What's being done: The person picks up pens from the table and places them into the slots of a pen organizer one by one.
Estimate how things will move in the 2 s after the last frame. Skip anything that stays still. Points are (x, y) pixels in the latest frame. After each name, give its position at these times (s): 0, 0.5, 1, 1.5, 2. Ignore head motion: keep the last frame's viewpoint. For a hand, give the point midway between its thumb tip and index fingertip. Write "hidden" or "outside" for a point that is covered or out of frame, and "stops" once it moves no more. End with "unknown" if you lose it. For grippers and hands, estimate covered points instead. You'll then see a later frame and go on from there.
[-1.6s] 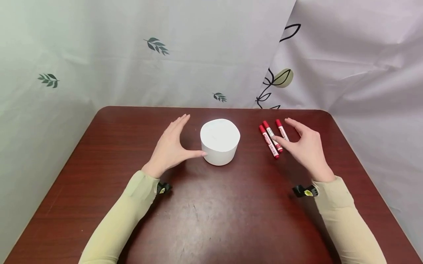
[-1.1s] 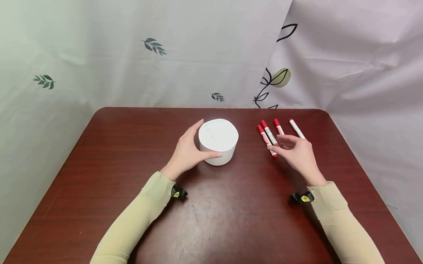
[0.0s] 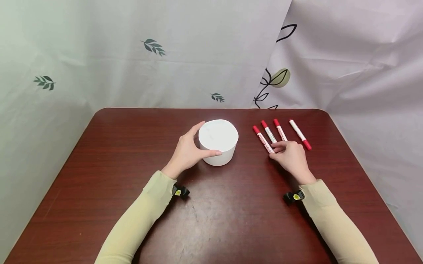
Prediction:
red and white marker: (264, 142) (266, 132) (261, 131) (262, 118) (256, 112)
right hand: (271, 150) (275, 138) (275, 127) (278, 112) (274, 100)

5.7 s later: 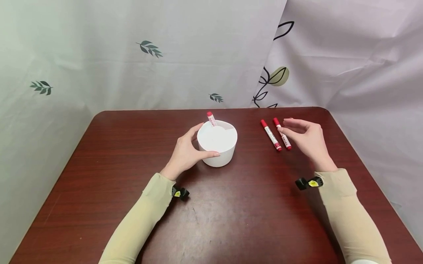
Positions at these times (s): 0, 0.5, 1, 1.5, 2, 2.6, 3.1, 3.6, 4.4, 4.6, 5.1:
red and white marker: (271, 135) (271, 135) (271, 135) (269, 135) (268, 135) (270, 126) (266, 131) (267, 122) (259, 113) (257, 117) (242, 133)
right hand: (281, 124) (275, 132) (275, 138) (272, 142) (271, 141) (275, 130) (272, 126) (274, 117) (270, 106) (266, 109) (242, 123)

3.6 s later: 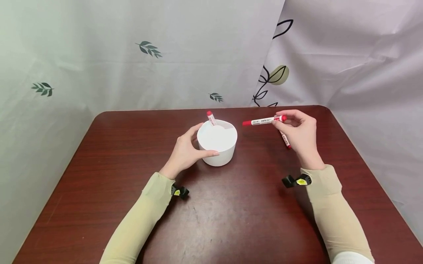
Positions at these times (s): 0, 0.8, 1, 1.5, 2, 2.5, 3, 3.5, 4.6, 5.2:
red and white marker: (264, 121) (256, 112) (252, 116) (238, 132) (234, 136) (233, 137) (214, 120) stops
right hand: (274, 116) (269, 105) (264, 108) (241, 122) (235, 127) (232, 129) (238, 126) (252, 129) (290, 120) (290, 122)

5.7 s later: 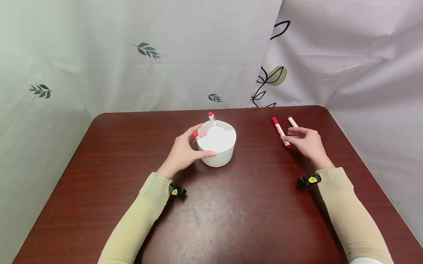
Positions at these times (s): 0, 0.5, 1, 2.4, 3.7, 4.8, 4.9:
red and white marker: (280, 132) (280, 132) (279, 131) (283, 122) (264, 118) (234, 135) (234, 137)
right hand: (285, 133) (283, 139) (283, 141) (291, 125) (281, 110) (238, 125) (235, 128)

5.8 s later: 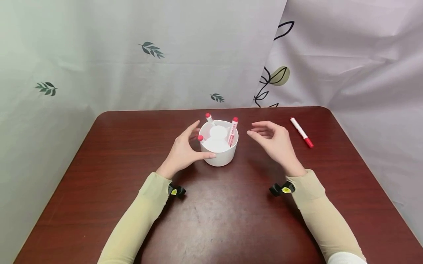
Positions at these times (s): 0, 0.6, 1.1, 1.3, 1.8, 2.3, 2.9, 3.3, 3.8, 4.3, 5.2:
red and white marker: (302, 133) (302, 133) (302, 133) (302, 133) (302, 133) (302, 133) (306, 131) (306, 131) (305, 130) (305, 125) (301, 112)
right hand: (249, 128) (278, 124) (304, 114) (309, 113) (309, 123) (305, 134) (304, 136) (304, 136) (303, 136) (304, 130) (290, 116)

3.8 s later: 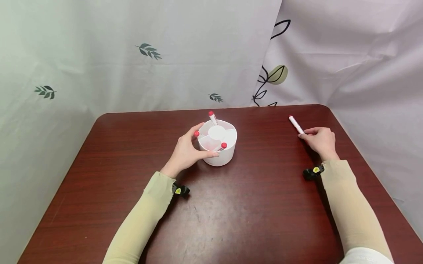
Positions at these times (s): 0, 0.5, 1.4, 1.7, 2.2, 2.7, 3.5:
red and white marker: (299, 128) (298, 123) (292, 110) (289, 109) (284, 108) (271, 111) (250, 116)
right hand: (302, 134) (302, 128) (288, 114) (283, 113) (278, 114) (269, 117) (247, 122)

